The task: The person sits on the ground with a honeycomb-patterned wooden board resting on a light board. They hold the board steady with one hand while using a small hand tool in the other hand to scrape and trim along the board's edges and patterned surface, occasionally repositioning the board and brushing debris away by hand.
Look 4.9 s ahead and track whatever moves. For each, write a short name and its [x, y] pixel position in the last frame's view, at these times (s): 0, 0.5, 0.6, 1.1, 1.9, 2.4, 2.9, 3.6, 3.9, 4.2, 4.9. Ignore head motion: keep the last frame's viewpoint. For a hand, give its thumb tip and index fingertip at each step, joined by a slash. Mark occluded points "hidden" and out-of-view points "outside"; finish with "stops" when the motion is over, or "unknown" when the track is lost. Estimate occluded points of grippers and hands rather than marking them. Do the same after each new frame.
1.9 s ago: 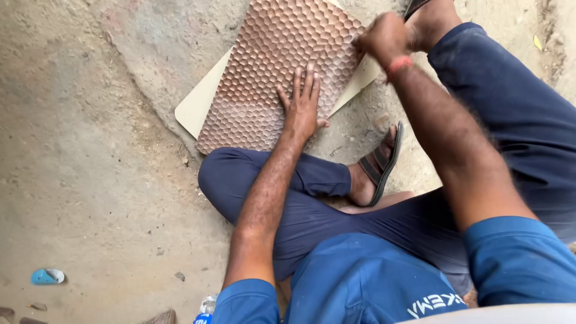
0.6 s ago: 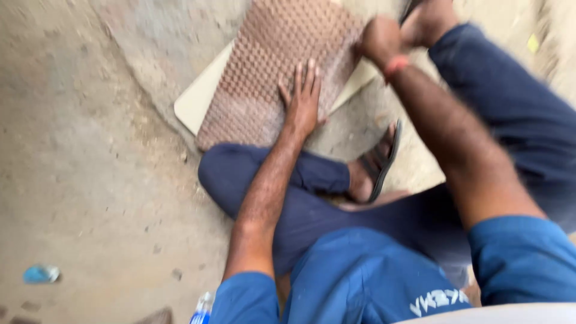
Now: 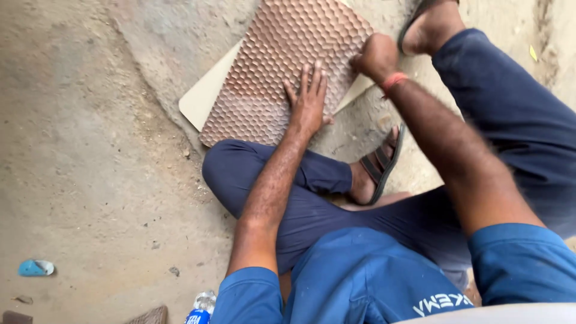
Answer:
honeycomb-patterned wooden board: [284, 72] [286, 66] [286, 69] [286, 71] [288, 68] [287, 69] [289, 68] [288, 63] [290, 63] [292, 62] [292, 71]
small sandpaper-like scraping piece: [353, 63] [355, 51] [349, 70] [349, 62] [344, 76] [328, 101] [337, 87] [347, 83] [354, 75] [360, 76] [381, 62]
left hand: [333, 121]/[325, 71] [334, 121]/[325, 71] [334, 120]/[325, 69] [333, 120]/[324, 70] [334, 118]/[324, 67] [331, 119]/[323, 68] [330, 117]/[323, 67] [335, 111]/[340, 70] [343, 109]/[349, 71] [346, 109]/[347, 75] [329, 114]/[318, 70]
right hand: [360, 48]/[374, 43] [359, 46]/[369, 42] [359, 46]/[366, 41] [347, 67]/[357, 66] [343, 75]/[352, 72] [333, 93]/[341, 91] [337, 83]/[345, 77] [346, 84]/[354, 92] [357, 74]/[361, 79] [360, 73]/[364, 80] [386, 61]/[386, 59]

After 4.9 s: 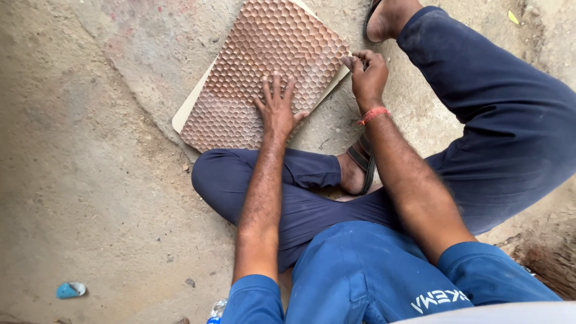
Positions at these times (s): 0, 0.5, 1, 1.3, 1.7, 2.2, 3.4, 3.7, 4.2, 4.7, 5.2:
small sandpaper-like scraping piece: [347, 60] [343, 57] [349, 52] [346, 52] [342, 63] [352, 50] [342, 58] [331, 70] [332, 71] [338, 65] [313, 96]
right hand: [352, 59]/[351, 57] [340, 64]/[339, 56] [347, 63]/[348, 60] [348, 53]/[349, 52] [347, 58]/[348, 57] [355, 55]/[354, 52] [347, 61]/[346, 61] [337, 70]/[335, 69] [333, 78]/[329, 76] [339, 66]/[337, 68] [321, 92]/[315, 95]

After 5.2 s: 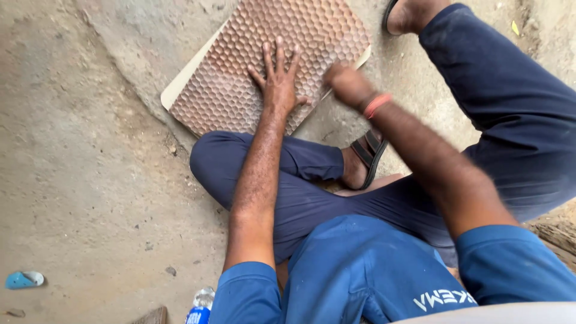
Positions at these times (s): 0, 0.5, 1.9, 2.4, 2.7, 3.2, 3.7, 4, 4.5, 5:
small sandpaper-like scraping piece: [327, 81] [314, 96] [332, 83] [345, 67] [365, 42] [365, 31] [345, 70] [358, 21] [349, 32] [355, 17]
left hand: [311, 104]/[297, 50] [310, 113]/[296, 48] [311, 110]/[298, 46] [311, 109]/[297, 44] [310, 107]/[296, 45] [310, 108]/[295, 45] [310, 109]/[296, 45] [304, 111]/[292, 47] [292, 112]/[280, 45] [290, 112]/[279, 46]
right hand: [335, 78]/[328, 81] [329, 94]/[319, 94] [341, 80]/[333, 83] [354, 62]/[344, 66] [367, 43]/[362, 40] [369, 29]/[370, 27] [347, 67]/[346, 63] [359, 21]/[362, 20] [341, 51]/[338, 47] [350, 36]/[349, 33]

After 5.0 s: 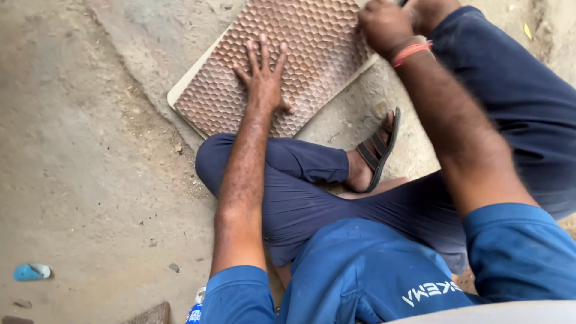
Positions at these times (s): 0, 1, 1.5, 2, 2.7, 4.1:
small sandpaper-like scraping piece: [361, 20] [351, 30] [347, 36] [347, 33] [294, 105] [322, 74]
left hand: [293, 114]/[284, 48] [297, 113]/[281, 48] [296, 110]/[280, 46] [296, 112]/[278, 47] [288, 104]/[278, 46] [313, 94]/[298, 63]
right hand: [355, 38]/[354, 35] [356, 33]/[357, 28] [348, 42]/[344, 35] [343, 41]/[344, 37] [305, 99]/[304, 93] [326, 75]/[326, 71]

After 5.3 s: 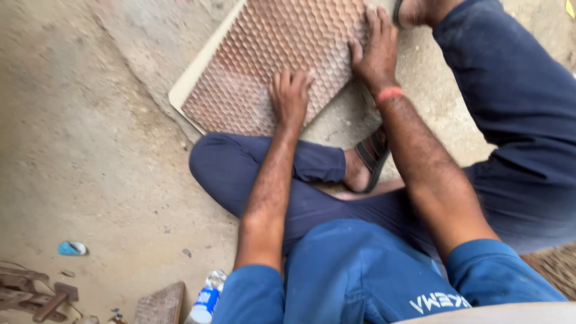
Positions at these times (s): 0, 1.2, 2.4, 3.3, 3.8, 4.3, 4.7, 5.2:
honeycomb-patterned wooden board: [279, 58] [270, 68] [265, 75] [266, 73] [269, 72] stops
small sandpaper-like scraping piece: hidden [292, 95] [293, 106] [298, 102] [309, 85] [294, 110] [304, 96] [291, 96]
left hand: [312, 80]/[306, 78] [292, 99]/[289, 91] [276, 123]/[247, 62] stops
right hand: [353, 44]/[370, 9] [289, 123]/[299, 94] [299, 96]/[294, 99] [307, 97]/[302, 93] [317, 90]/[307, 87] [308, 100]/[303, 97] [314, 88]/[305, 90] [301, 97]/[295, 99]

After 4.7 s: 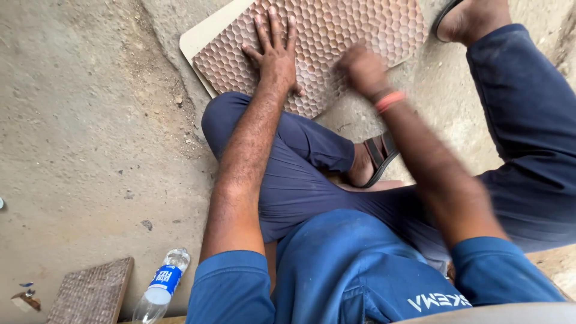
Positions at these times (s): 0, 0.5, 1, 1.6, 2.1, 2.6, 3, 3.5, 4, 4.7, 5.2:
small sandpaper-like scraping piece: [337, 70] [327, 66] [325, 70] [345, 54] [338, 63] [320, 65] outside [377, 22] [372, 22] outside [395, 13]
right hand: [349, 64]/[339, 64] [338, 69]/[331, 70] [342, 62]/[334, 60] [354, 54]/[354, 51] [357, 51]/[356, 47] [334, 69]/[329, 63] outside [380, 29]/[381, 24] [376, 30]/[375, 27] [399, 17]/[400, 16] [384, 26]/[388, 25]

